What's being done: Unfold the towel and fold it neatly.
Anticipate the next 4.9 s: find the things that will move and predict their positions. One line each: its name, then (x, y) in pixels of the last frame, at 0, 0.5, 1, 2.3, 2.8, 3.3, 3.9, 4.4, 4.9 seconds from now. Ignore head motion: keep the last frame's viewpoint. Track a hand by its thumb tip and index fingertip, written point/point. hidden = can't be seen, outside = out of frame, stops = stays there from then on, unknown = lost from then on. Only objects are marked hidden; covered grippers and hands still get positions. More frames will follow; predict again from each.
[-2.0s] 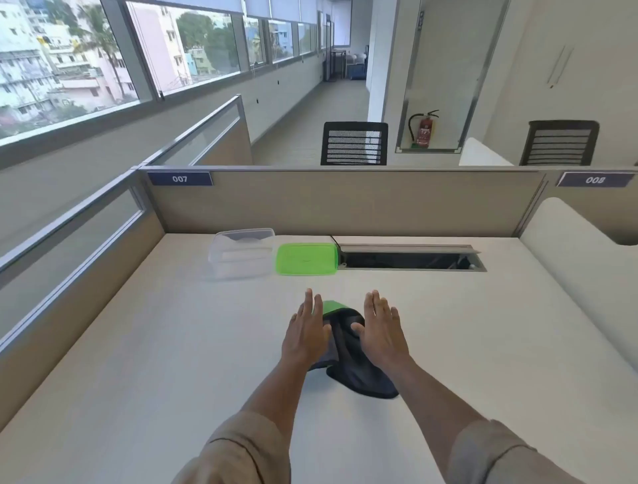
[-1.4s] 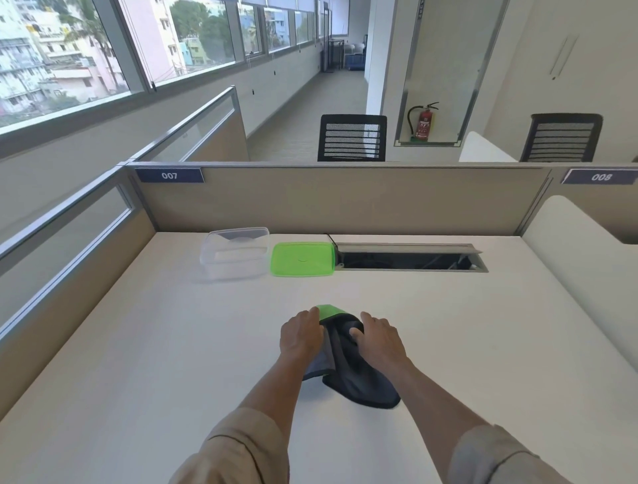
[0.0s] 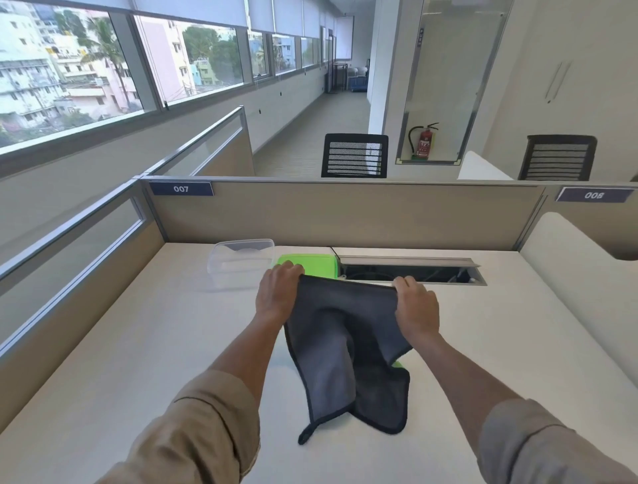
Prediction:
green and dark gray towel: (348, 344) (348, 343) (348, 340) (347, 355) (347, 357) (345, 355) (343, 353) stops
left hand: (289, 276)/(299, 274) (278, 274)/(285, 273) (281, 279)/(285, 279) (270, 368)/(273, 368) (268, 381)/(271, 383) (273, 352)/(273, 345) (275, 329)/(272, 315) (278, 329)/(272, 325) (274, 319)/(271, 318)
right hand: (412, 303)/(400, 293) (429, 292)/(418, 283) (433, 293)/(421, 286) (433, 384)/(420, 381) (428, 417)/(418, 402) (356, 381)/(354, 370) (261, 391)/(283, 365) (268, 389)/(266, 380) (276, 366)/(274, 361)

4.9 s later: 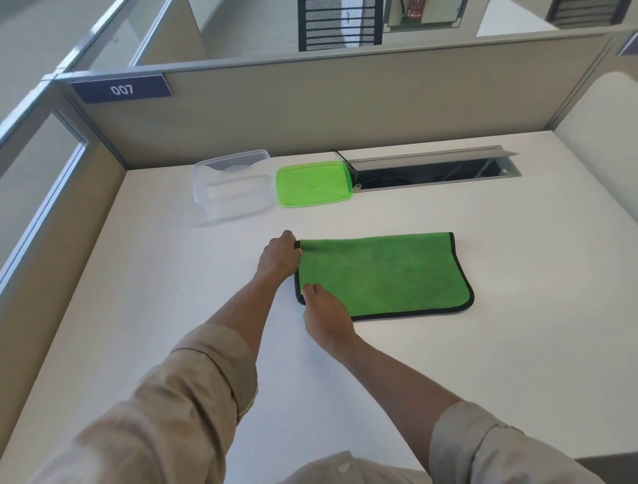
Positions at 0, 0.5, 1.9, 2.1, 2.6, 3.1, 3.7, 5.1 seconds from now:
green and dark gray towel: (380, 276) (396, 275) (428, 271) (430, 272) (427, 271) (426, 274) (426, 271) (428, 269)
left hand: (295, 249)/(290, 247) (330, 222)/(326, 216) (456, 238)/(448, 230) (452, 242)/(449, 235) (429, 281)/(414, 253) (412, 317)/(403, 286) (399, 292)/(399, 291) (386, 269)/(382, 275)
right hand: (312, 302)/(308, 296) (348, 291)/(345, 284) (476, 299)/(479, 292) (481, 300)/(488, 289) (442, 305)/(443, 270) (442, 318)/(446, 274) (447, 319)/(443, 283) (460, 284)/(462, 276)

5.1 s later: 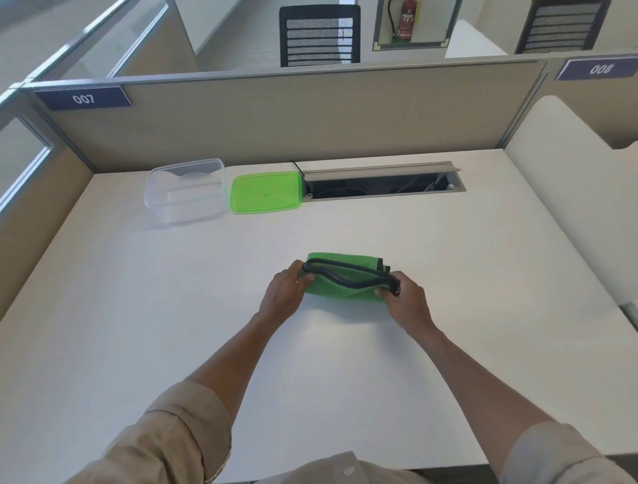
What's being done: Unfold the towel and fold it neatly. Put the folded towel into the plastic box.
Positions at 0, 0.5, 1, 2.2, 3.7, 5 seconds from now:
green and dark gray towel: (349, 275) (350, 268) (349, 271) (341, 276) (324, 286) (286, 253)
left hand: (309, 274)/(304, 280) (311, 256)/(303, 270) (308, 258)/(304, 271) (299, 260)/(302, 275) (299, 288)/(303, 270) (254, 251)/(248, 263)
right hand: (379, 291)/(380, 284) (381, 263)/(388, 261) (386, 264)/(391, 262) (369, 274)/(378, 280) (346, 297)/(351, 277) (315, 255)/(321, 252)

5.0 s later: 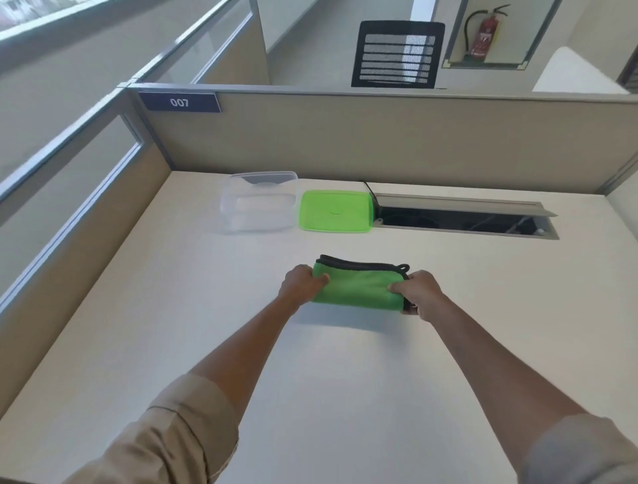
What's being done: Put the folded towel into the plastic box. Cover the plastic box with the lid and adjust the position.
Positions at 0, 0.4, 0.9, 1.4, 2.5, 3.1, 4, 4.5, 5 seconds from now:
green and dark gray towel: (360, 284) (285, 212) (253, 176) (260, 191) (261, 198) stops
green plastic lid: (336, 211) (336, 211) (336, 211) (336, 211) (336, 211) (336, 211) (336, 214) (337, 222) (317, 207)
left hand: (325, 276)/(317, 287) (253, 209)/(245, 222) (227, 179)/(217, 188) (236, 186)/(227, 178) (234, 190)/(233, 193) (301, 223)/(310, 215) (300, 228)/(309, 224) (287, 228)/(300, 222) (276, 210)/(267, 200)
right hand: (388, 291)/(395, 288) (317, 211)/(322, 207) (282, 175)/(288, 171) (292, 185)/(290, 174) (289, 188)/(286, 177) (347, 214)/(341, 205) (378, 229)/(370, 229) (379, 228)/(372, 226) (368, 206)/(359, 194)

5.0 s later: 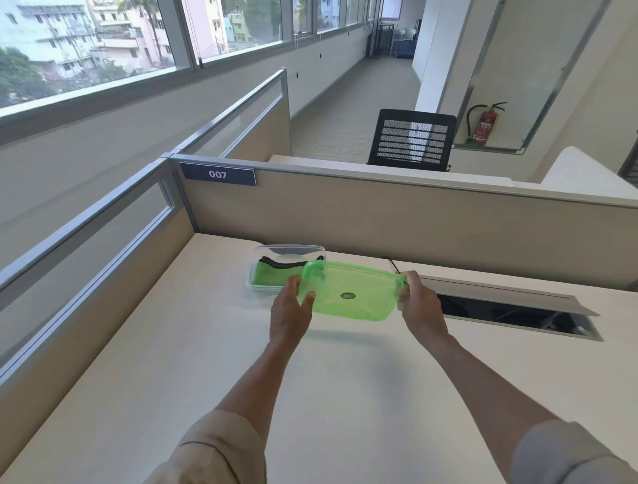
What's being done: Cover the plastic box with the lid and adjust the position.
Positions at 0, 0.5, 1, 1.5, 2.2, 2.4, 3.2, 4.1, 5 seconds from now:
green plastic lid: (350, 290) (301, 282) (286, 267) stops
left hand: (311, 294)/(301, 283) (261, 279)/(254, 265) (255, 261)/(243, 255) (255, 262)/(247, 258) (251, 256)/(247, 247) (251, 256)/(248, 242) (256, 256)/(255, 238) (256, 244)/(250, 250) (255, 239)/(255, 255)
right hand: (408, 298)/(399, 284) (339, 273)/(343, 263) (317, 265)/(325, 251) (319, 261)/(323, 248) stops

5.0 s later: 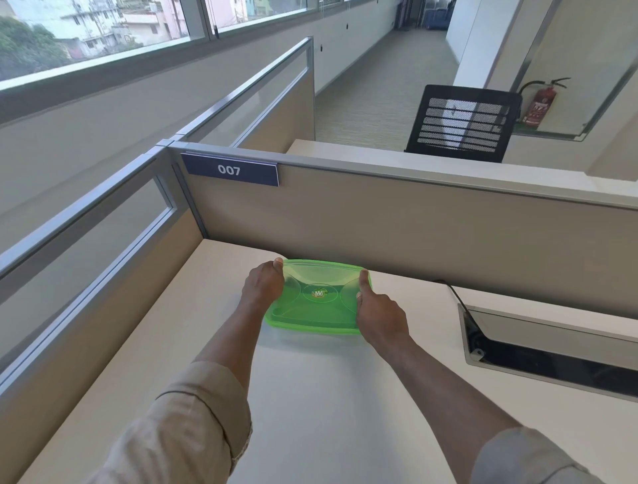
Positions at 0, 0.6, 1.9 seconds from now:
left hand: (276, 257)/(276, 276) (277, 256)/(274, 275) (296, 279)/(291, 263)

